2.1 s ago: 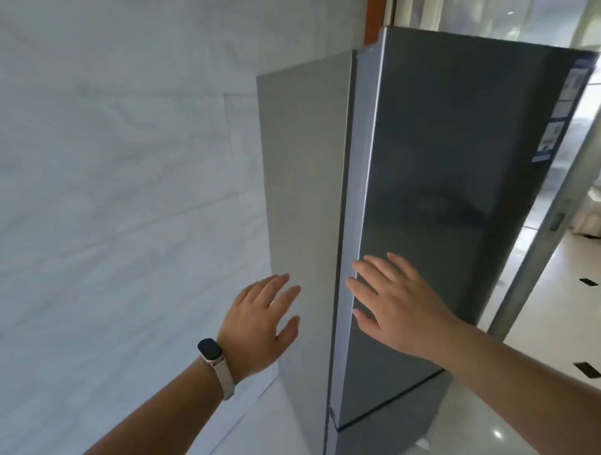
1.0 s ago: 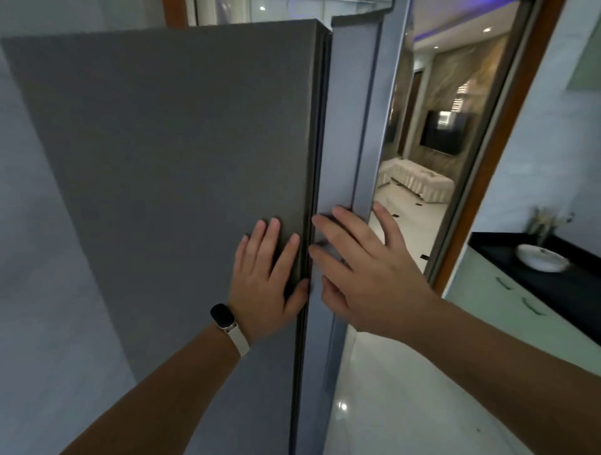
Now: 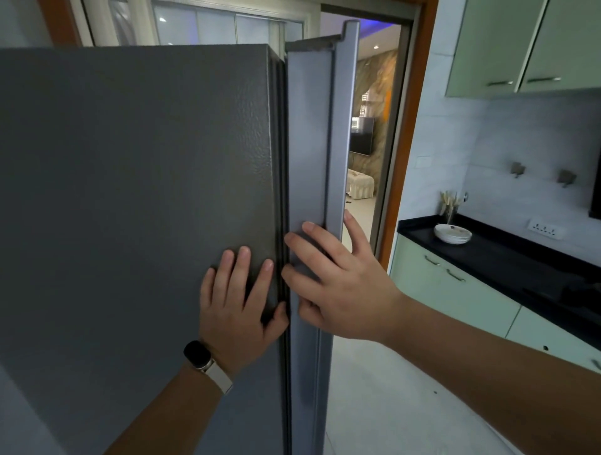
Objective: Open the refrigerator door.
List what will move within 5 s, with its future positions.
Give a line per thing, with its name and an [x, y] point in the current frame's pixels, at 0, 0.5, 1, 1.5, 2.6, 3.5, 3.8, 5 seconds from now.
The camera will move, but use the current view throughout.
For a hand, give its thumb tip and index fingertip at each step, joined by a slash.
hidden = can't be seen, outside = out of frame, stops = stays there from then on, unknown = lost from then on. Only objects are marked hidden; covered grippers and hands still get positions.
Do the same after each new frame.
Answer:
grey upper refrigerator door: [315, 225] [369, 244] [416, 243] [468, 224] [479, 203] [414, 180] [416, 169] [416, 169]
left hand: [281, 293]/[267, 255] [278, 293]/[263, 254] [338, 267]/[341, 235] [433, 230]/[418, 192] [482, 198]/[483, 171] [421, 176]/[429, 162] [414, 174]/[426, 162] [429, 211]/[433, 200]
right hand: [302, 285]/[293, 263] [354, 286]/[343, 263] [407, 283]/[421, 259] [482, 265]/[490, 231] [486, 256]/[483, 237] [445, 239]/[444, 226] [434, 231]/[436, 221] [446, 228]/[445, 217]

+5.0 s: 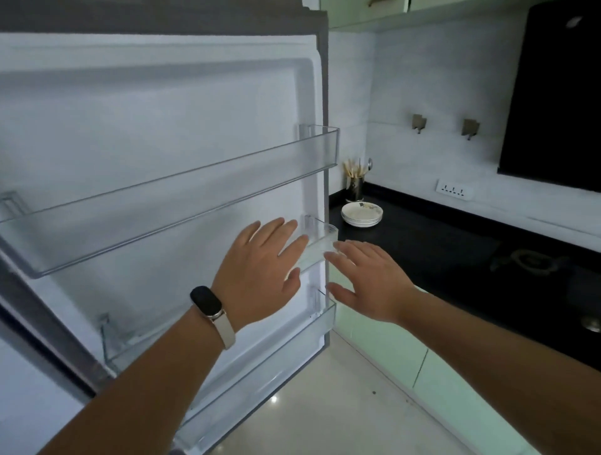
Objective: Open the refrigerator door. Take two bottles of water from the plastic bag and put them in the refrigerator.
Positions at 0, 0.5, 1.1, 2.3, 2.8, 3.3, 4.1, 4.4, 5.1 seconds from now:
left hand: [290, 268]/[295, 238] [407, 332]/[403, 298] outside unknown
right hand: [330, 285]/[329, 255] [454, 338]/[452, 304] outside unknown

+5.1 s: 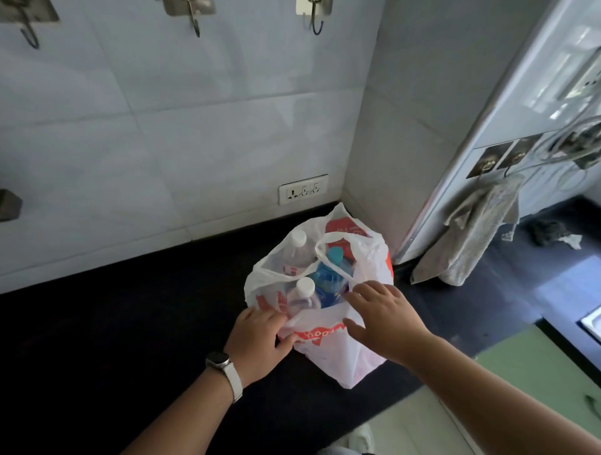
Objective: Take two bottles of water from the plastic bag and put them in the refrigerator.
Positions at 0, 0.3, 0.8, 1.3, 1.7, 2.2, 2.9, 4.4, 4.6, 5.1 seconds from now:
white plastic bag with red print: [321, 300] [327, 306] [329, 318] [329, 312] [340, 308] stops
clear water bottle with white cap: [302, 302] [302, 302] [302, 302] [304, 309] [305, 307] [306, 305] [292, 301] [318, 300] [328, 308] outside
large blue water bottle: [330, 277] [330, 277] [330, 277] [330, 277] [330, 277] [328, 277] [321, 275] [389, 278] [401, 283] [337, 374]
left hand: [296, 335]/[288, 330] [295, 345]/[291, 349] [290, 357]/[287, 358] [300, 332]/[290, 313] [319, 319]/[303, 283] [319, 317]/[300, 282] [308, 313]/[291, 293] [335, 296]/[299, 270] [333, 303]/[304, 281] outside
right hand: [341, 319]/[340, 292] [349, 328]/[347, 309] [348, 349]/[346, 334] [341, 326]/[339, 312] [335, 278]/[344, 249] [321, 289]/[340, 249] [305, 288]/[334, 247] [390, 281]/[393, 237] [399, 287]/[396, 234] [340, 401]/[314, 328]

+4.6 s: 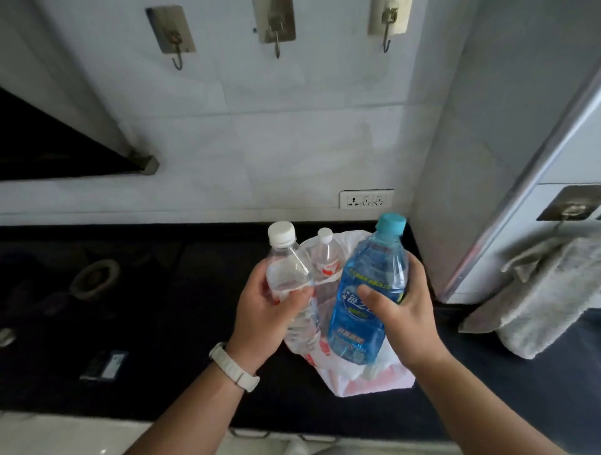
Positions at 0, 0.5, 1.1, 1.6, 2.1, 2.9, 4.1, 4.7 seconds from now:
clear water bottle with white cap: [292, 289] [188, 413] outside hidden hidden hidden hidden hidden
large blue water bottle: [369, 293] [280, 349] outside hidden hidden hidden hidden hidden
left hand: [308, 291]/[292, 265] [205, 397]/[179, 375] outside unknown
right hand: [358, 293]/[385, 248] [264, 359]/[274, 300] outside unknown

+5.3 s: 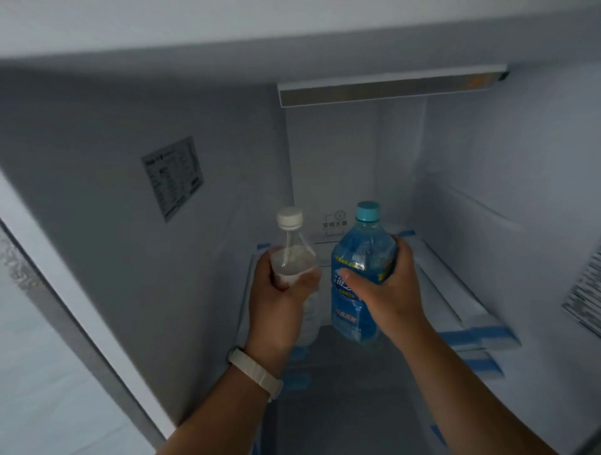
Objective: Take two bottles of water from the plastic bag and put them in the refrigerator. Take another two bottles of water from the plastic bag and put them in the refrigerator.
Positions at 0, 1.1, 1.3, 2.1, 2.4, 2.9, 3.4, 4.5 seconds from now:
clear water bottle with white cap: [296, 277] [298, 242] [299, 234] [297, 217] [297, 219] [297, 219] [297, 219] hidden
large blue water bottle: [362, 275] [346, 248] [340, 236] [332, 219] [331, 220] [331, 220] [331, 220] hidden
left hand: [315, 271]/[302, 254] [312, 273]/[295, 248] [310, 264]/[292, 243] [307, 246]/[289, 227] [311, 255]/[293, 236] [312, 318]/[295, 292] outside/[286, 404] unknown
right hand: [340, 275]/[371, 239] [340, 274]/[357, 238] [334, 258]/[348, 229] [328, 236]/[339, 213] [343, 239]/[348, 226] [340, 309]/[344, 289] [327, 445]/[324, 393] unknown

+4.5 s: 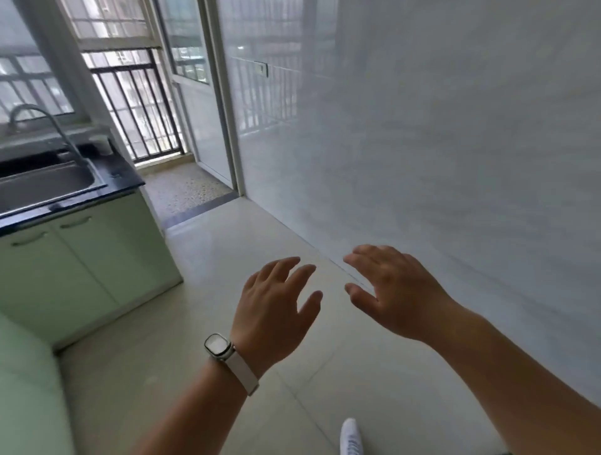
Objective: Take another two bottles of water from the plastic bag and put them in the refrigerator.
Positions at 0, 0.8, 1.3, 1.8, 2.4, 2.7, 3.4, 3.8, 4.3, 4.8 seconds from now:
left hand: [317, 293]/[309, 269] [176, 241]/[162, 236] [64, 270]/[43, 272] outside outside outside outside outside outside outside
right hand: [349, 284]/[344, 258] [194, 226]/[186, 221] [88, 247]/[77, 243] outside outside outside outside outside outside outside

